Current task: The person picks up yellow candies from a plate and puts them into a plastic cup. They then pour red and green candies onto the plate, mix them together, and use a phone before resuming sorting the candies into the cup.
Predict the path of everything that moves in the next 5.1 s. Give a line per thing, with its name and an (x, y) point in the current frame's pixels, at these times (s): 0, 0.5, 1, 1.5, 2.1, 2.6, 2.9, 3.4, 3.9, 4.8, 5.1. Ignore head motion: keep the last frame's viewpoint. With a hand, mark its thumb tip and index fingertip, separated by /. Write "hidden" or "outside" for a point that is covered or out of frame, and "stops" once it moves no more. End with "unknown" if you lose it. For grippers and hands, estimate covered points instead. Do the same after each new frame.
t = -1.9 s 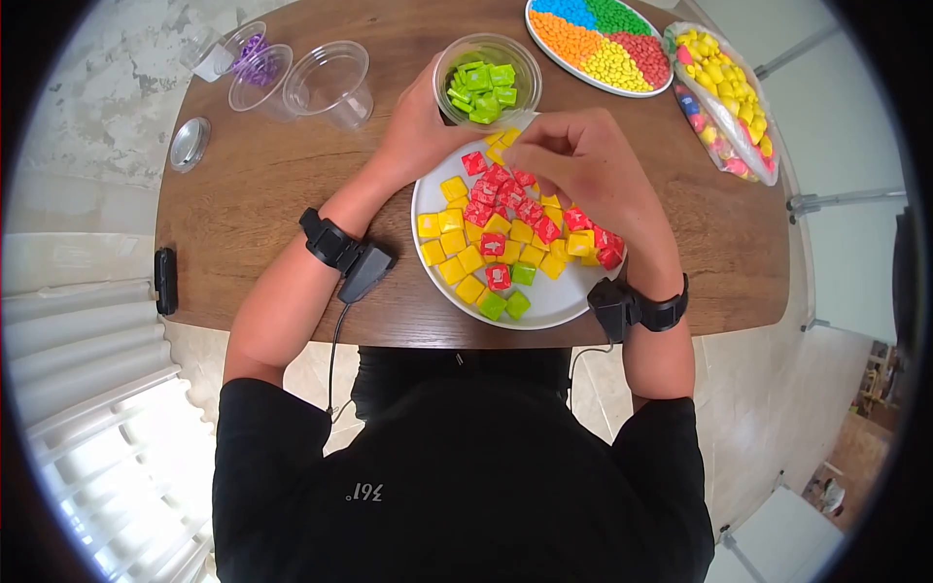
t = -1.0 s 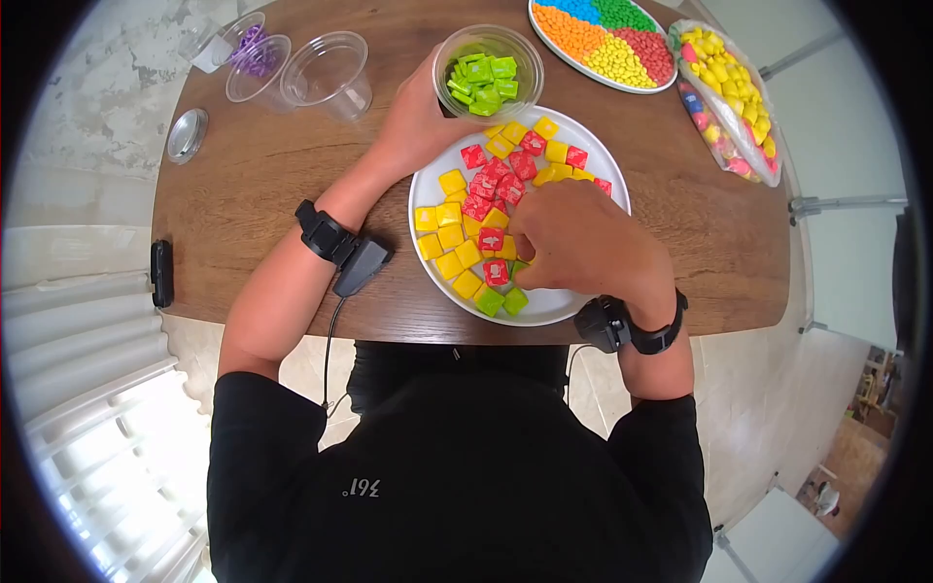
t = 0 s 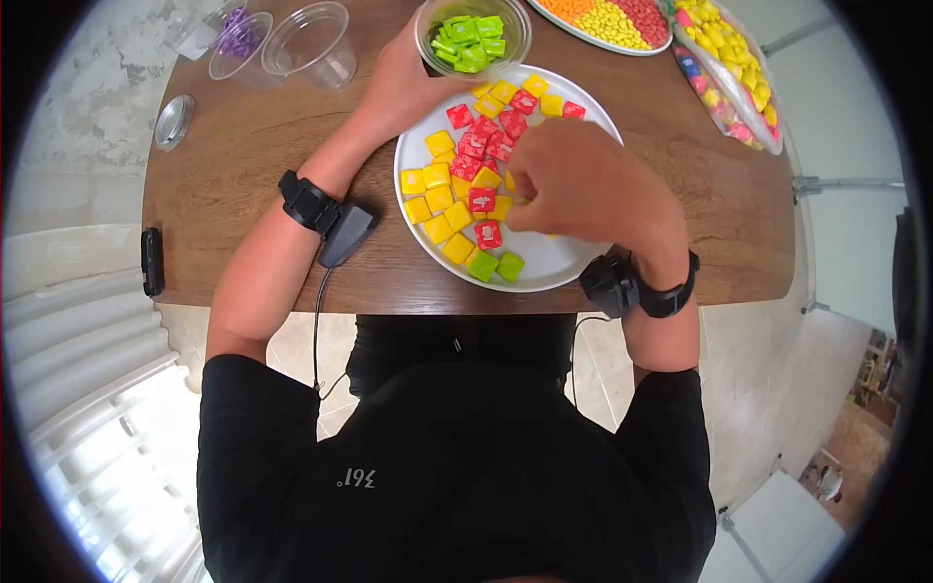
green square candy: (526, 166) (534, 89) (521, 71) (518, 71) (499, 65) (480, 75) (470, 79) (481, 116) hidden hidden hidden
red square candy: (488, 235) (488, 235) (488, 235) (488, 235) (488, 235) (488, 235) (488, 235) (488, 235) (488, 235) (487, 237) (509, 198)
right hand: (519, 206)/(539, 185) (543, 68)/(537, 85) (537, 54)/(528, 66) (538, 49)/(530, 56) (526, 56)/(519, 61) (496, 75)/(483, 58) (486, 84)/(463, 56) (489, 100)/(480, 94) (496, 82)/(493, 88) (496, 236)/(494, 213) (524, 212)/(513, 192)

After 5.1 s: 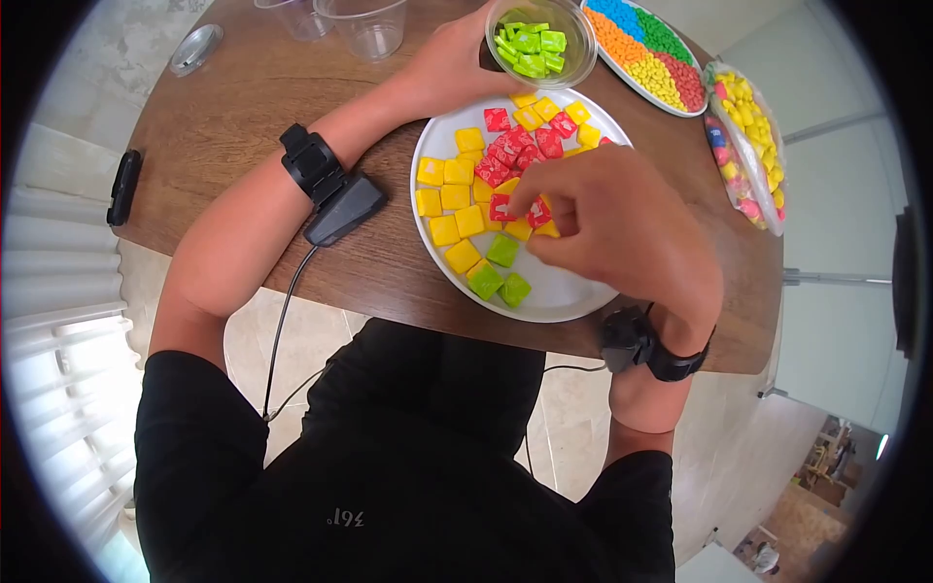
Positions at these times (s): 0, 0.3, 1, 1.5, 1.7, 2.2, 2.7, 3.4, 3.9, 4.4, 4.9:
green square candy: (503, 251) (511, 249) (559, 68) (567, 71) (569, 72) (570, 63) (561, 63) (534, 99) (562, 56) hidden hidden
right hand: (549, 232)/(541, 210) (519, 248)/(506, 236) (581, 54)/(561, 67) (597, 58)/(574, 68) (600, 60)/(574, 68) (570, 76)/(575, 57) (556, 79)/(556, 52) (546, 88)/(533, 93) (589, 59)/(573, 46) (508, 250)/(517, 230) (497, 287)/(508, 253)

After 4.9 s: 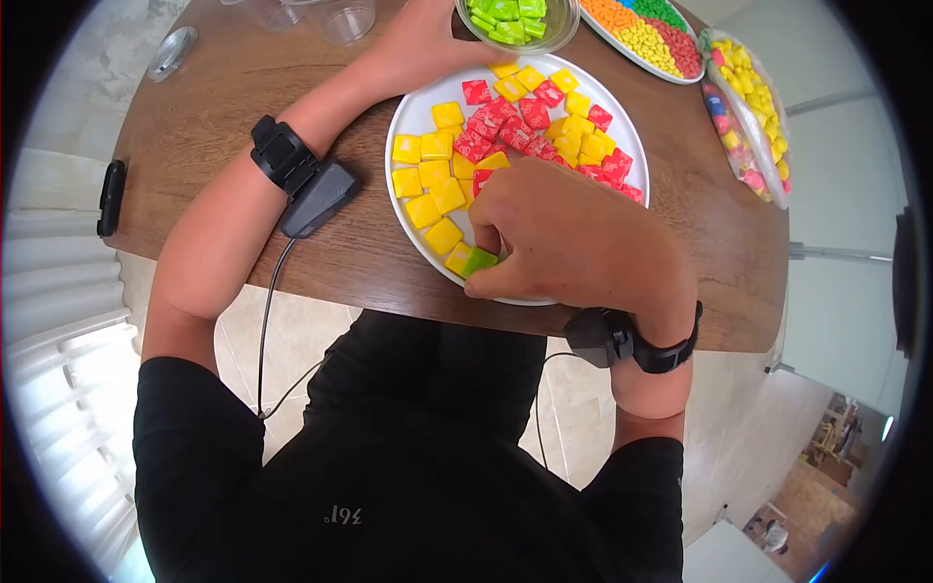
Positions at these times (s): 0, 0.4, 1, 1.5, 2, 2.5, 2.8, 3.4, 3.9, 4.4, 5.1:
green square candy: (480, 262) (494, 248) (512, 129) (527, 38) (534, 34) (541, 30) (543, 42) (542, 51) (545, 31) (538, 25) (531, 21)
right hand: (482, 270)/(493, 233) (494, 256)/(500, 226) (512, 154)/(542, 135) (526, 55)/(517, 87) (561, 37)/(510, 17) (561, 36)/(531, 8) (562, 35)/(528, 22) (553, 38)/(559, 11) (559, 29)/(554, 17) (542, 44)/(547, 20) (534, 46)/(536, 17)

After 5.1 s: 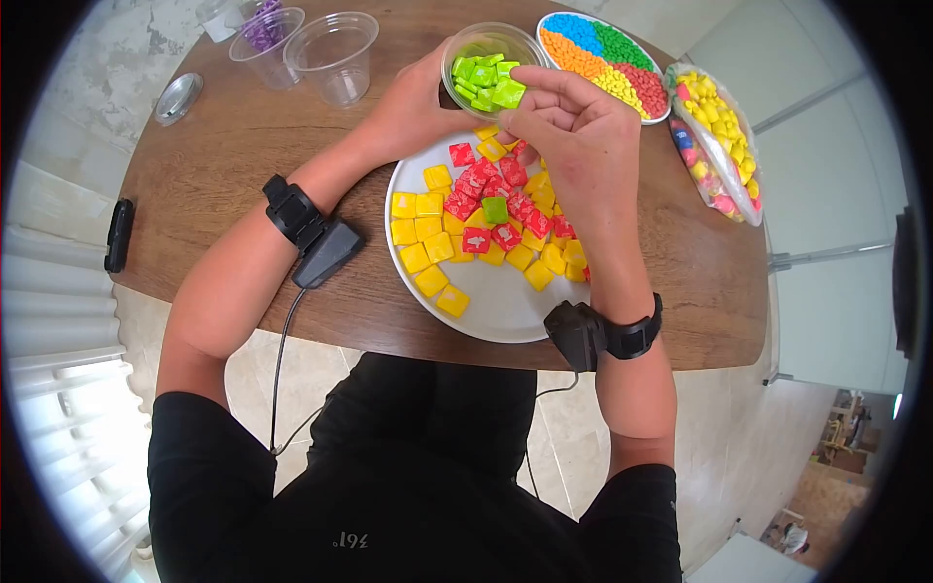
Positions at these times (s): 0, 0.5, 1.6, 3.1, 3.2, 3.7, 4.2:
green square candy: (507, 93) (508, 94) (489, 106) (505, 103) (503, 104) (507, 93) hidden
right hand: (510, 114)/(511, 85) (510, 113)/(512, 88) (518, 93)/(492, 110) (525, 106)/(508, 97) (524, 107)/(509, 96) (510, 102)/(505, 109) (476, 205)/(499, 203)

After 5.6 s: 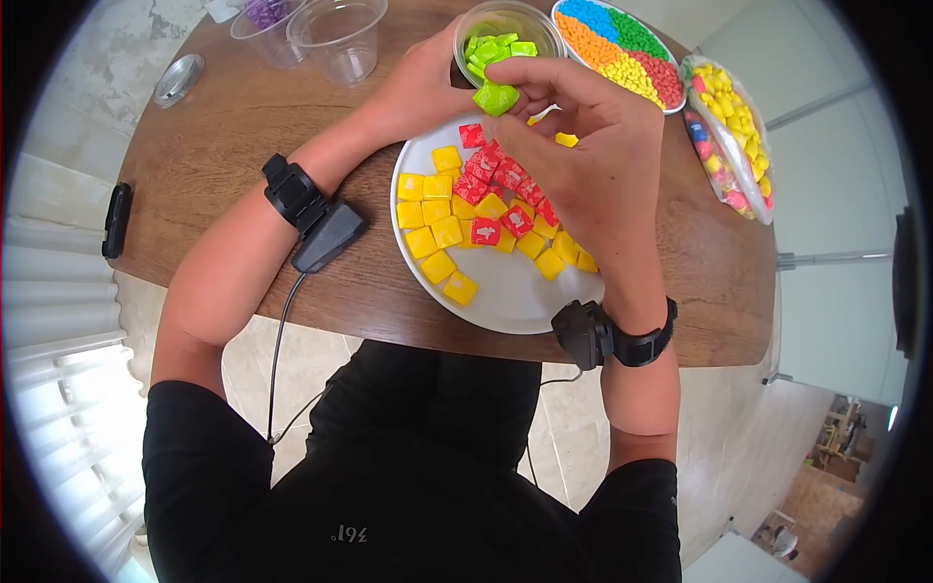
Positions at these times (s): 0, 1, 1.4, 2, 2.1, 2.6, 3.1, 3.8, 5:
green square candy: (496, 98) (505, 100) (505, 107) (516, 90) (517, 87) (530, 77) (522, 56) (519, 58) (556, 150)
left hand: (495, 80)/(503, 31) (501, 90)/(503, 25) (497, 100)/(499, 22) stops
right hand: (498, 119)/(493, 77) (501, 111)/(512, 100) (514, 97)/(514, 102) (524, 95)/(524, 95) (530, 92)/(528, 90) (530, 94)/(530, 75) (534, 82)/(528, 54) (552, 57)/(531, 57) (536, 62)/(549, 132)

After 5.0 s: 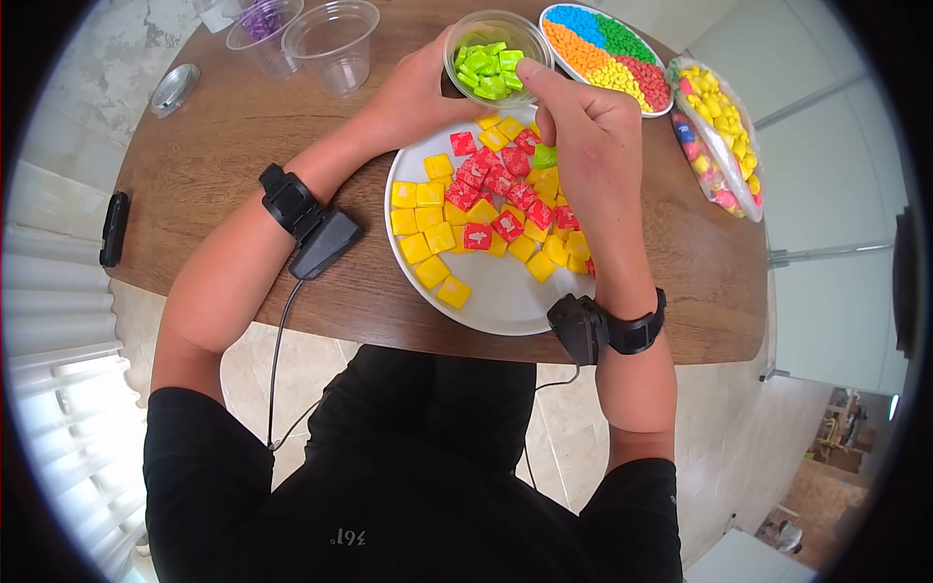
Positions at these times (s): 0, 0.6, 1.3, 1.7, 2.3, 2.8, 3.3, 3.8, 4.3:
green square candy: (544, 156) (530, 127) (515, 96) (512, 66) (553, 133) (511, 66) hidden hidden hidden
left hand: (487, 111)/(491, 31) (490, 110)/(490, 33) (487, 110)/(491, 33) (488, 110)/(491, 33) (488, 108)/(489, 32) (490, 107)/(492, 30) (495, 113)/(488, 28) (464, 85)/(455, 11) (434, 59)/(432, 41)

